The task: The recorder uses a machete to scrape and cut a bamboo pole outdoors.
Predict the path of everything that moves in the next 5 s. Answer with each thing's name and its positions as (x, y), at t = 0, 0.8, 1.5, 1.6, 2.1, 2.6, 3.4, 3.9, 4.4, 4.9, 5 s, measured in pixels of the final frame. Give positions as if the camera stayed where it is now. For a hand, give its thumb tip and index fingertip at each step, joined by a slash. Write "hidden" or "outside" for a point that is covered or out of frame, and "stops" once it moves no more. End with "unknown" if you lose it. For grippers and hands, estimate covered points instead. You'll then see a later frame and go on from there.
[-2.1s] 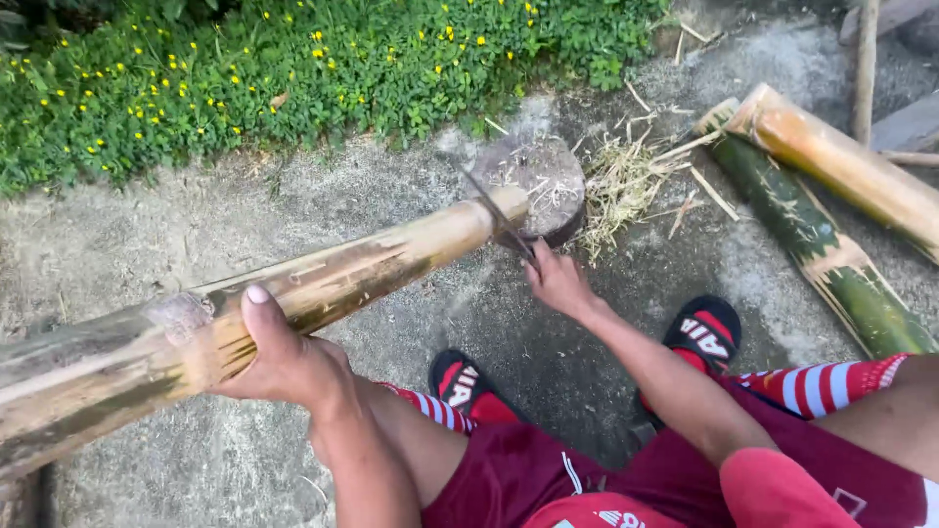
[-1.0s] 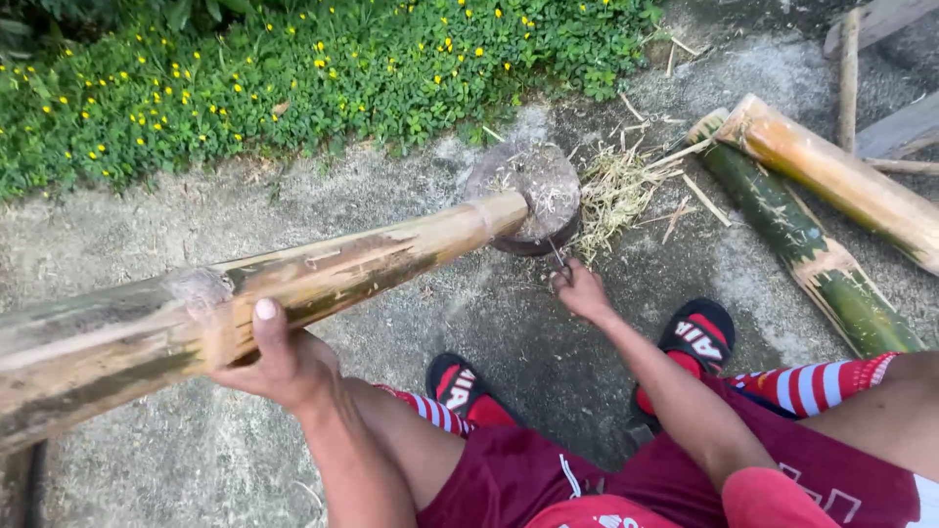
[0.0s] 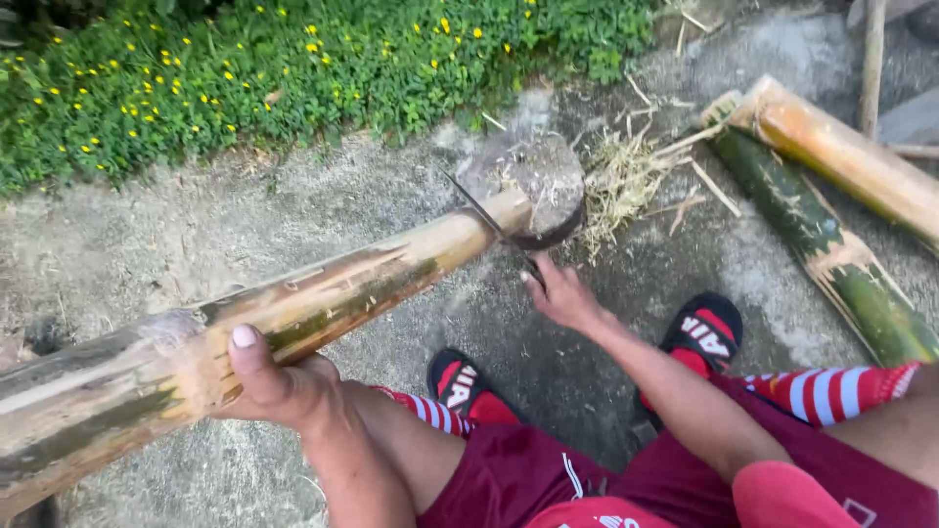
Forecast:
machete: (496, 229) (521, 233) (505, 226) (533, 221) (551, 229) (512, 218) (534, 229) (518, 219) (498, 231) (546, 232) (530, 231)
left hand: (246, 338)/(142, 345) (241, 341)/(155, 333) (240, 344)/(147, 342) (237, 342)/(154, 333) (232, 333)/(155, 329) (245, 336)/(148, 343) (235, 329)/(145, 343) (234, 323)/(156, 333) (234, 320)/(153, 331) (236, 319)/(156, 347) (234, 314)/(161, 347)
right hand: (531, 275)/(531, 244) (544, 273)/(543, 265) (539, 270)/(545, 259) (552, 263)/(557, 257) (562, 260)/(571, 257) (534, 263)/(542, 253) (549, 261)/(552, 261) (539, 263)/(545, 259) (529, 275)/(534, 257) (556, 260)/(560, 268) (542, 263)/(546, 263)

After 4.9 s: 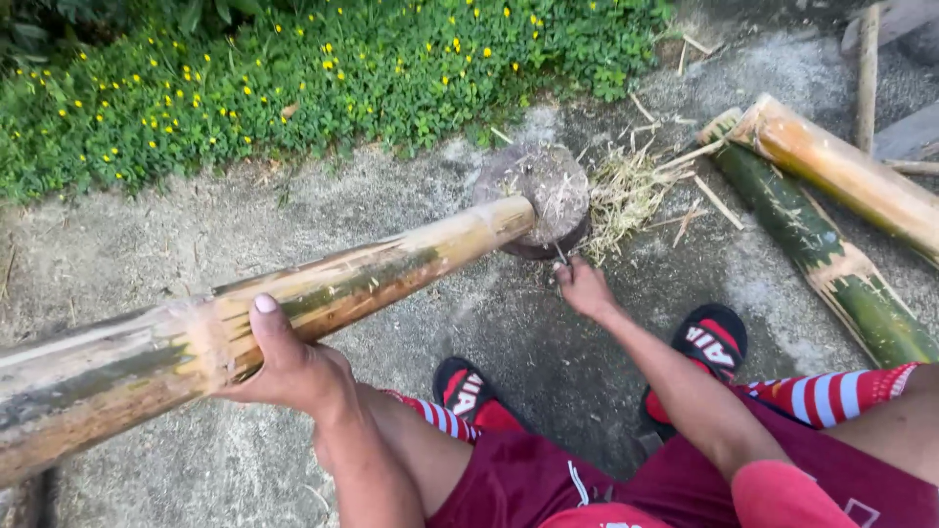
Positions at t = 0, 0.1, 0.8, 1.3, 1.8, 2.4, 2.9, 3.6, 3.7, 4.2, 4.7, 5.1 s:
machete: (552, 239) (537, 237) (523, 232) (539, 231) (532, 239) (539, 226) (550, 228) (501, 229) (480, 240) (499, 227) (486, 226) (491, 229)
left hand: (261, 305)/(183, 331) (258, 301)/(186, 333) (260, 299)/(179, 329) (256, 302)/(182, 336) (253, 303)/(180, 332) (259, 306)/(176, 333) (264, 321)/(194, 298) (265, 317)/(171, 340) (267, 321)/(178, 330) stops
right hand: (561, 266)/(565, 274) (548, 268)/(552, 268) (543, 275)/(546, 268) (553, 270)/(560, 263) (543, 273)/(549, 277) (560, 269)/(567, 269) (564, 273)/(564, 280) (529, 279)/(531, 280) (520, 288)/(524, 274) (523, 277)/(526, 270) (514, 281)/(525, 277) (522, 279)/(526, 267)

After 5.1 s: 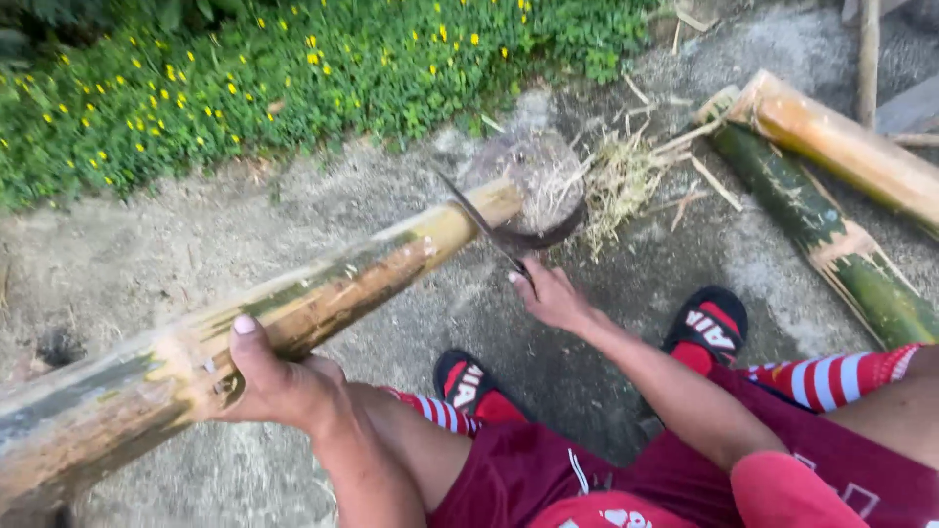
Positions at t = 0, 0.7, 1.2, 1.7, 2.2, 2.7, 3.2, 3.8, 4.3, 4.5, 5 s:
long scraped bamboo pole: (273, 323) (273, 324) (270, 320) (268, 326) (272, 322) (272, 332) (277, 329) (274, 340) (273, 339) (269, 345) (271, 351)
machete: (483, 224) (499, 228) (488, 231) (476, 237) (458, 242) (510, 217) (508, 225) (517, 233) (493, 233) (519, 224) (506, 236)
left hand: (247, 328)/(163, 351) (239, 328)/(161, 351) (241, 321)/(167, 345) (237, 330)/(164, 344) (241, 324)/(175, 344) (240, 331)/(170, 353) (246, 353)/(163, 365) (240, 364)/(167, 351) (239, 365)/(181, 348) (241, 370)/(165, 365) (235, 380)/(157, 381)
right hand: (516, 274)/(520, 261) (526, 264)/(531, 267) (521, 268)/(527, 274) (517, 275)/(522, 282) (503, 285)/(512, 284) (534, 257)/(544, 255) (541, 268)/(544, 278) (543, 264)/(544, 273) (532, 270)/(539, 264) (551, 259)/(554, 271) (542, 271)/(548, 277)

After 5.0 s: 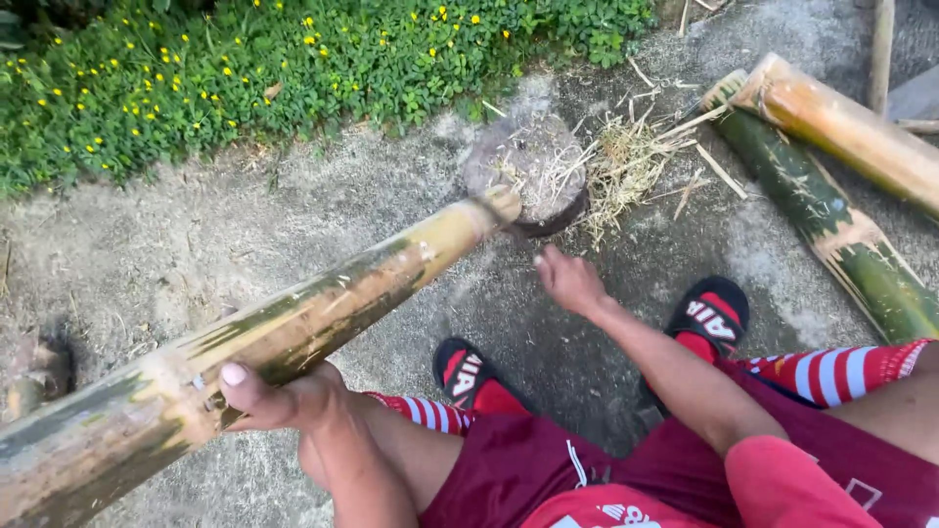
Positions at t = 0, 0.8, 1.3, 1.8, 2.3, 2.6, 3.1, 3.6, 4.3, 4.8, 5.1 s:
long scraped bamboo pole: (266, 342) (268, 353) (261, 349) (269, 355) (271, 353) (275, 352) (275, 351) (274, 352) (279, 360) (273, 356) (272, 354)
machete: (506, 224) (500, 228) (493, 222) (502, 228) (504, 218) (516, 219) (488, 225) (525, 215) (523, 218) stops
left hand: (229, 372)/(152, 371) (240, 389)/(207, 329) (238, 386)/(194, 345) (233, 396)/(191, 338) (234, 395)/(191, 335) (240, 401)/(194, 343) (239, 399)/(192, 335) (241, 400)/(194, 336) (241, 407)/(201, 340) (239, 402)/(192, 336) (232, 403)/(191, 338)
right hand: (542, 260)/(549, 266) (542, 261)/(542, 269) (534, 254)/(543, 259) (539, 264)/(544, 277) (542, 252)/(549, 252) (546, 245)/(554, 256) (531, 255)/(538, 254) (556, 245)/(563, 250) (553, 244)/(555, 250) (551, 252)/(559, 261) (552, 245)/(558, 263)

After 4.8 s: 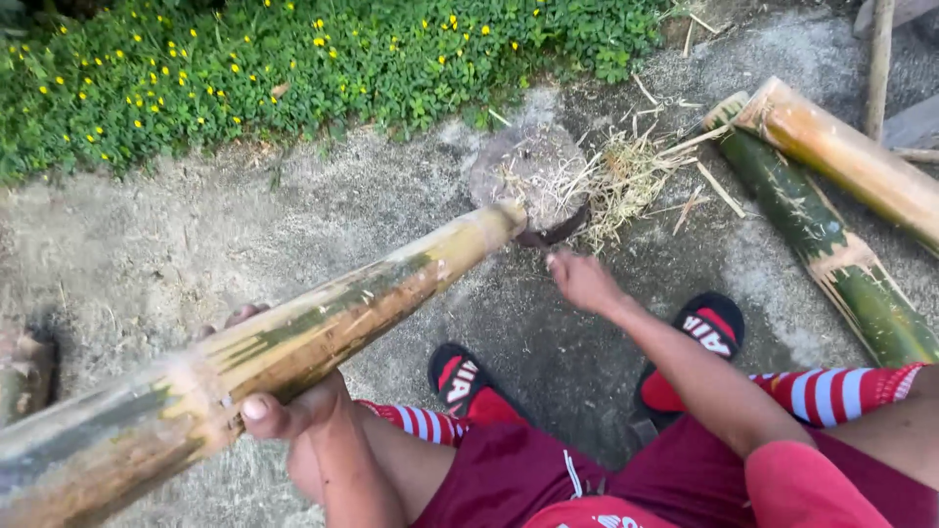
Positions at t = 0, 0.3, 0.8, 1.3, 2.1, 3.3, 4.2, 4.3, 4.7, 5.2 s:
long scraped bamboo pole: (279, 351) (277, 349) (271, 347) (263, 344) (268, 324) (268, 319) (262, 325) (265, 324) (267, 316) (261, 325)
machete: (522, 229) (528, 229) (525, 221) (515, 224) (497, 226) (498, 222) (507, 221) (484, 222) (529, 219) (532, 225)
left hand: (244, 395)/(197, 328) (237, 396)/(195, 329) (231, 387)/(198, 322) (225, 374)/(203, 315) (240, 329)/(158, 359) (239, 322)/(160, 368) (240, 327)/(158, 373) (237, 324)/(157, 373) (237, 323)/(165, 365) (232, 330)/(154, 374)
right hand: (554, 259)/(561, 268) (556, 252)/(560, 270) (554, 258)/(556, 270) (548, 264)/(552, 279) (537, 277)/(534, 262) (538, 276)/(541, 272) (544, 273)/(545, 261) (532, 274)/(540, 263) (559, 263)/(557, 260) (554, 268)/(562, 265)

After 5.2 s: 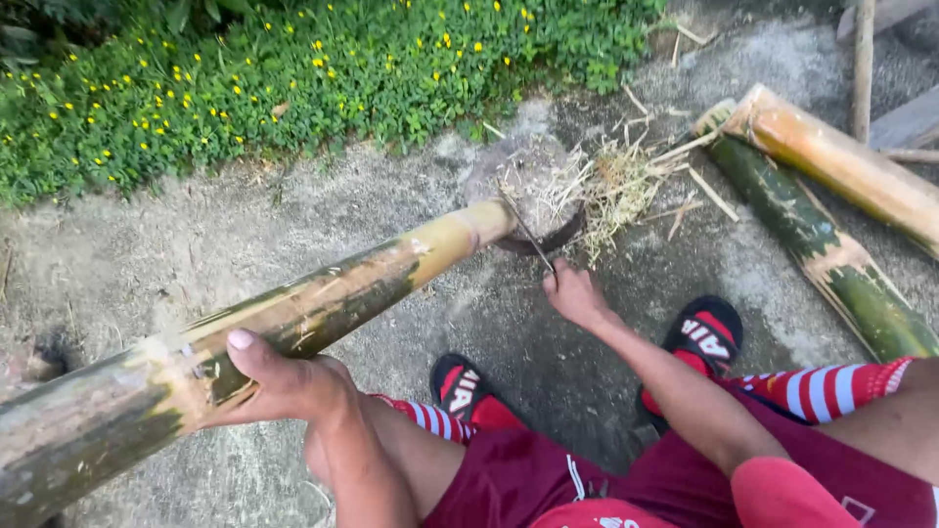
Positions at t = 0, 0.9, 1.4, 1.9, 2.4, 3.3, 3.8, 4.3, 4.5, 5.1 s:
machete: (528, 233) (494, 242) (511, 228) (530, 225) (510, 229) (533, 228) (490, 237) (525, 224) (541, 235) (493, 236)
right hand: (551, 275)/(558, 272) (534, 286)/(537, 282) (542, 274)/(547, 259) (557, 267)/(557, 261) (546, 275)/(548, 271) (565, 267)/(566, 264) (540, 277)/(542, 268) (561, 270)/(563, 251) (563, 267)/(560, 258) (530, 278)/(534, 272)

